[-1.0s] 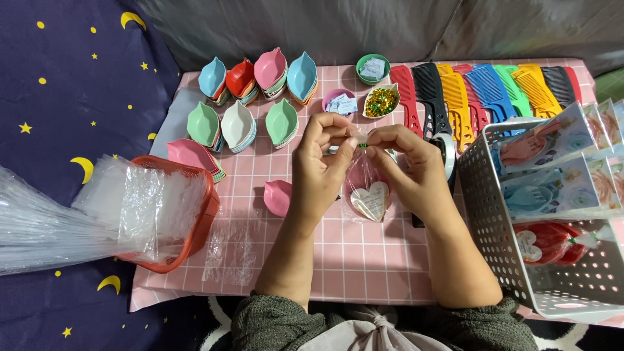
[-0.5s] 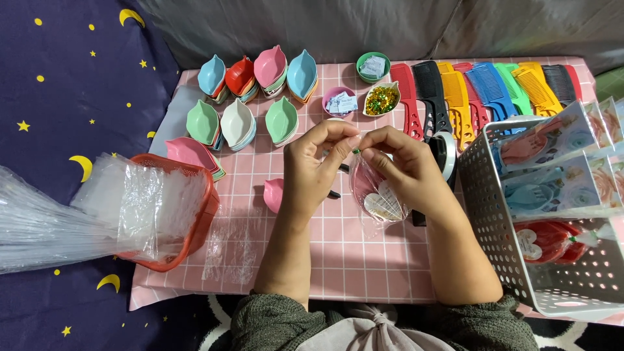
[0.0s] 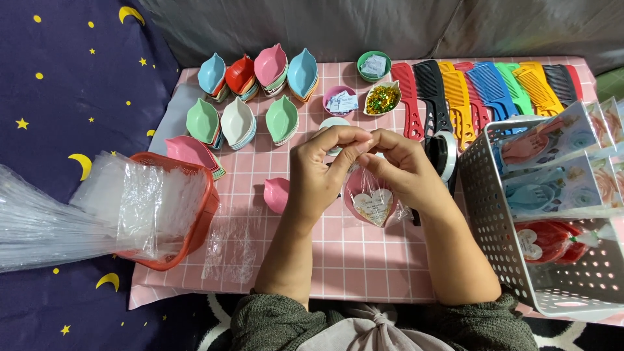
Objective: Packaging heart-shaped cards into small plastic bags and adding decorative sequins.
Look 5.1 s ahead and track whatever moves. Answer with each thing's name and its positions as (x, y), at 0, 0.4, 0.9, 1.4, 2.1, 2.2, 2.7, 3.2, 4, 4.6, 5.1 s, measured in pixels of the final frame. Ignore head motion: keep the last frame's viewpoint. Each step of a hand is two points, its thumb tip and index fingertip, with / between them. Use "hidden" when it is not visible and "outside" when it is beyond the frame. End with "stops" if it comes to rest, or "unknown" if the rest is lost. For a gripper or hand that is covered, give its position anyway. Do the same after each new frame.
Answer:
clear bag with pink leaf dish and heart card: (371, 195) (370, 193) (369, 186) (388, 148) (436, 151) (433, 150) (432, 152) (616, 255) (548, 241) hidden hidden
left hand: (368, 139)/(371, 136) (365, 139)/(363, 128) (340, 138)/(341, 124) (371, 155)/(364, 126) (432, 179)/(405, 128) (430, 180)/(403, 129) (417, 176)/(402, 127) (409, 201)/(366, 115) (383, 177)/(343, 104) (374, 170)/(340, 103) (367, 166)/(339, 107)
right hand: (361, 161)/(357, 160) (360, 157)/(356, 154) (363, 149)/(359, 150) (415, 110)/(409, 109) (435, 137)/(460, 112) (433, 135)/(451, 115) (440, 133)/(450, 117) outside (559, 240)/(561, 238) (508, 274)/(507, 273) (513, 269)/(514, 267)

